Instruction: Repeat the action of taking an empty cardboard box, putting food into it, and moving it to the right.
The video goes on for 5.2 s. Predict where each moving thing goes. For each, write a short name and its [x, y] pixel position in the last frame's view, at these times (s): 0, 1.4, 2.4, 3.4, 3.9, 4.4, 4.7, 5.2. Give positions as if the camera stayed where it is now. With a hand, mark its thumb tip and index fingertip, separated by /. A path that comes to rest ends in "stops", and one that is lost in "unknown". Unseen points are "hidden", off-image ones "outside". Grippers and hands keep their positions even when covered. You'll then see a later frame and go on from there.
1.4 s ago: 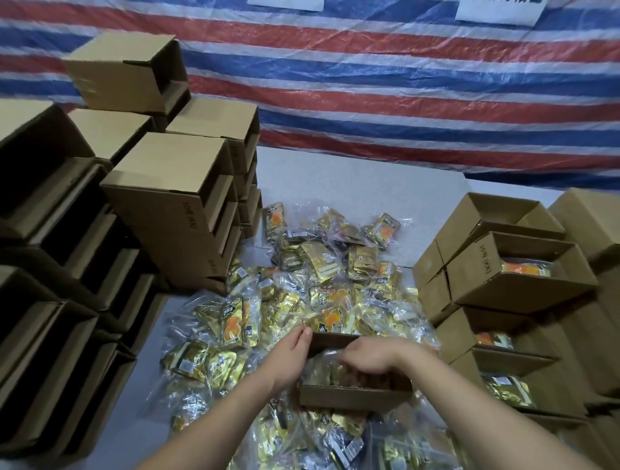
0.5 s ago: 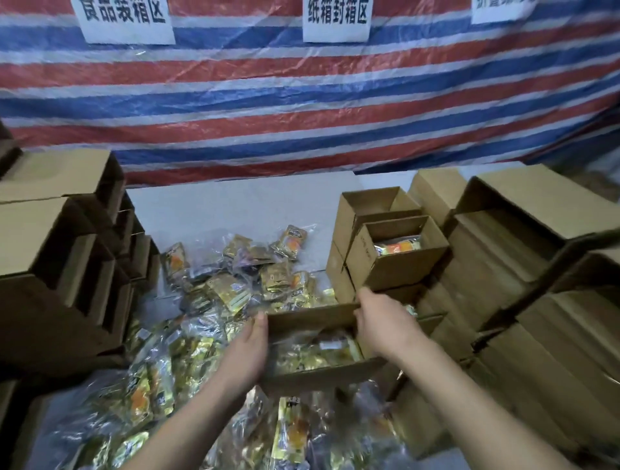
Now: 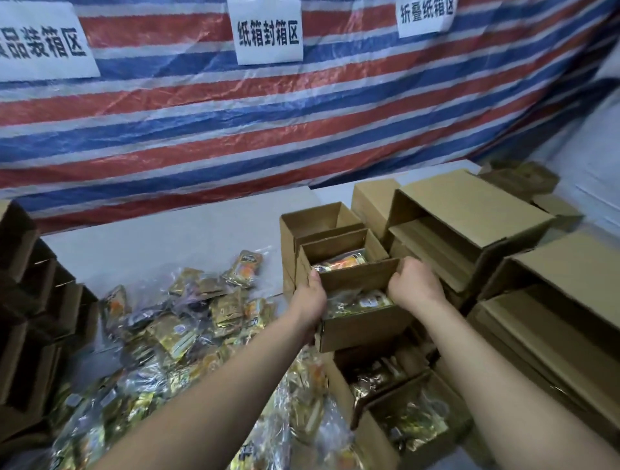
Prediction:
open brown cardboard box: hidden hidden hidden [54, 385] outside [234, 458] [248, 455] [225, 463]
clear bag of gold snack packets: hidden hidden hidden hidden [284, 365] [306, 385] [313, 386] [312, 376]
left hand: [312, 268]/[313, 286] [248, 327]/[249, 328] outside [99, 312]/[103, 308] [229, 382]/[219, 404] [302, 375]/[315, 376] [305, 381]/[320, 373] [299, 373]/[308, 365]
right hand: [401, 273]/[399, 271] [317, 267]/[315, 264] outside [156, 289]/[168, 288] [250, 415]/[251, 402] [266, 413]/[273, 408] stops

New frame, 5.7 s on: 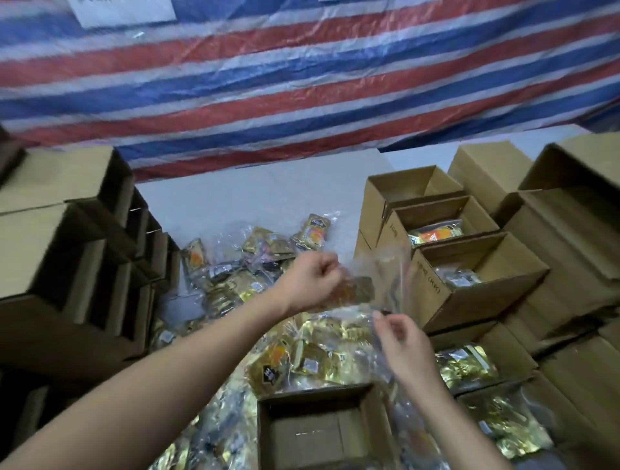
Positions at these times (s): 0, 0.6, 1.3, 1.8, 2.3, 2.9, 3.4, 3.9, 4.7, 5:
open brown cardboard box: [325, 431] [325, 431] [321, 436] [327, 430] [326, 436] [337, 426] [337, 426] [337, 426] [337, 426] [330, 430]
clear bag of gold snack packets: [360, 286] [322, 288] [296, 433] [300, 439] [331, 430] [331, 430] [331, 430] [331, 430] [331, 430] hidden
clear bag of gold snack packets: hidden hidden hidden [350, 314] [350, 314] [361, 312] [358, 286] [296, 243] [321, 344] [315, 439]
left hand: [336, 270]/[326, 280] [305, 269]/[287, 247] [263, 393]/[273, 380] [269, 404]/[276, 395] [280, 383]/[285, 370] [364, 324]/[359, 296] [353, 271]/[351, 286] [260, 213]/[252, 194] [278, 396]/[277, 365] [271, 395]/[285, 398]
right hand: [374, 309]/[374, 320] [307, 259]/[284, 262] [299, 439]/[272, 417] [300, 442]/[310, 445] [306, 407]/[321, 430] [379, 346]/[374, 344] [361, 314]/[370, 295] [278, 290]/[300, 206] [327, 365]/[304, 305] [322, 460]/[290, 440]

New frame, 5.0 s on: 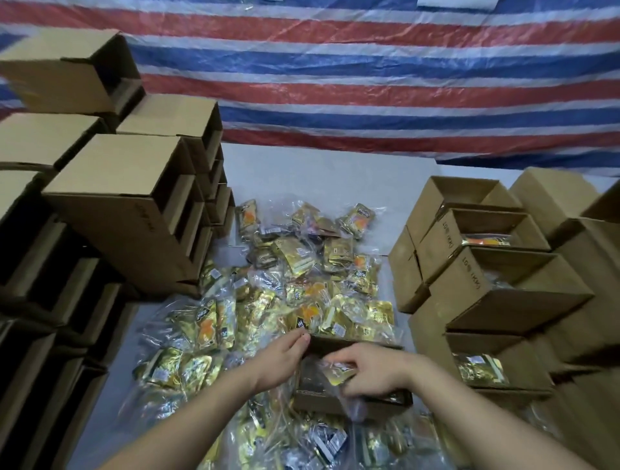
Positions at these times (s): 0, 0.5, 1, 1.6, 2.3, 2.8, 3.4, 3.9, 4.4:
open brown cardboard box: [351, 378] [351, 382] [350, 382] [351, 383] [443, 373] [521, 345] [525, 339] [540, 341] [540, 341]
clear bag of gold snack packets: [341, 376] [332, 381] [329, 373] [346, 381] [450, 373] [533, 338] [534, 338] hidden hidden
left hand: [308, 334]/[318, 340] [312, 337]/[318, 345] [316, 337]/[323, 342] [324, 343]/[324, 338] [400, 322]/[408, 324] [485, 313]/[467, 303] [506, 307]/[484, 311] [389, 235]/[397, 244] [191, 181]/[203, 187]
right hand: [344, 392]/[317, 373] [339, 390]/[333, 368] [313, 374]/[317, 397] [362, 354]/[367, 363] [518, 337]/[510, 341] [570, 299]/[601, 291] [577, 299]/[581, 291] [458, 218]/[456, 209] [244, 207]/[239, 207]

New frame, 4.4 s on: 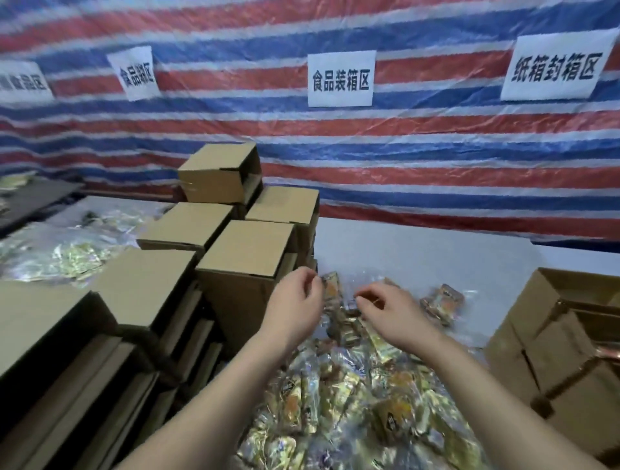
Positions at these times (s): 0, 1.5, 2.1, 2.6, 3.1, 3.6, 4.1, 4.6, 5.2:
open brown cardboard box: [220, 172] [320, 124] [473, 466] outside outside outside outside outside outside
clear bag of gold snack packets: hidden hidden hidden outside outside [491, 425] [515, 304] [488, 332] outside
left hand: [316, 274]/[322, 278] [283, 72]/[281, 87] [401, 390]/[408, 397] [471, 386]/[474, 379] [499, 464]/[501, 458] [475, 398]/[468, 400] [524, 269]/[514, 294] [493, 307]/[430, 276] [400, 425]/[404, 430]
right hand: [355, 297]/[351, 298] [375, 120]/[406, 87] [487, 423]/[501, 429] [467, 463]/[471, 437] outside/[484, 469] [475, 446]/outside [474, 346]/[480, 295] [505, 291]/[464, 284] outside/[424, 456]

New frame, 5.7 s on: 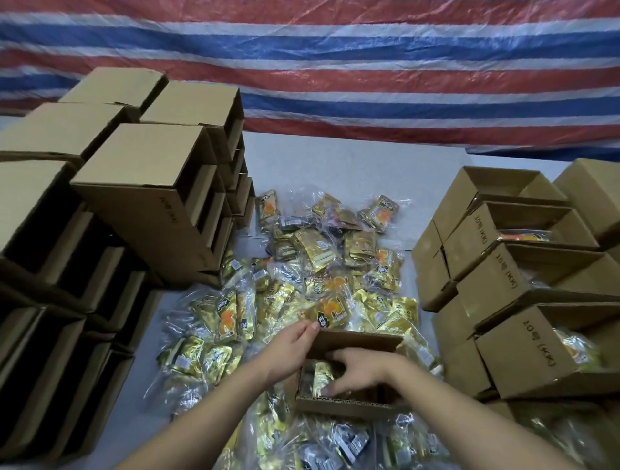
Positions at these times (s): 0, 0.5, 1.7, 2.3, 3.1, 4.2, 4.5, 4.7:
clear bag of gold snack packets: [325, 378] [323, 375] [345, 382] [345, 382] hidden hidden hidden hidden
clear bag of gold snack packets: [417, 349] [417, 349] [433, 303] [390, 233] [333, 362] [325, 382] [327, 383] [339, 384]
left hand: [317, 322]/[321, 340] [320, 324]/[324, 337] [409, 294]/[413, 294] [352, 231]/[341, 169] [307, 329]/[308, 322] [310, 336]/[318, 346] [313, 340]/[321, 344] [314, 339]/[322, 341]
right hand: [322, 392]/[324, 356] [314, 374]/[324, 391] [426, 301]/[444, 276] [375, 259]/[371, 249] [352, 384]/[333, 374] [338, 391]/[346, 395] [324, 388]/[347, 405] [348, 349]/[355, 368]

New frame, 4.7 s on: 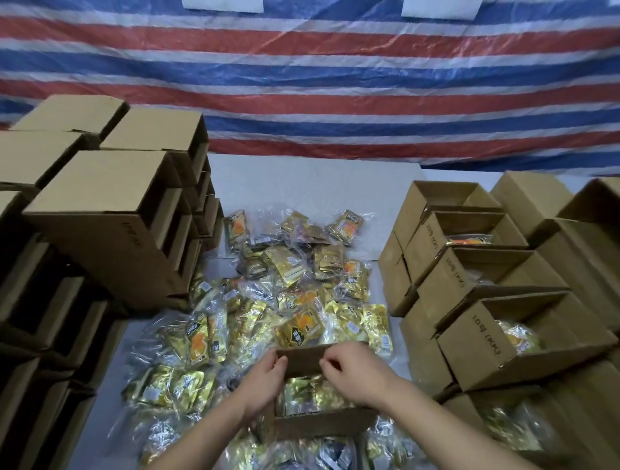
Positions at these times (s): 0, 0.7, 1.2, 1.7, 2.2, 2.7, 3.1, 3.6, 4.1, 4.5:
open brown cardboard box: [320, 391] [361, 393] [563, 445] [581, 422] [600, 420] [568, 404] hidden hidden hidden hidden
clear bag of gold snack packets: [312, 395] [360, 402] [570, 456] [581, 419] [597, 416] [588, 410] hidden hidden hidden hidden
left hand: [286, 353]/[295, 355] [315, 351]/[318, 353] [491, 392]/[471, 371] [523, 383]/[509, 379] [559, 365]/[506, 367] [291, 310]/[298, 317] [251, 342]/[260, 350] [26, 166]/[9, 152] outside outside
right hand: [319, 359]/[327, 378] [395, 352]/[397, 349] [598, 389]/[617, 374] [585, 362]/outside [589, 349]/[604, 337] [424, 294]/[418, 303] [308, 320]/[309, 331] [225, 300]/[226, 311] outside outside

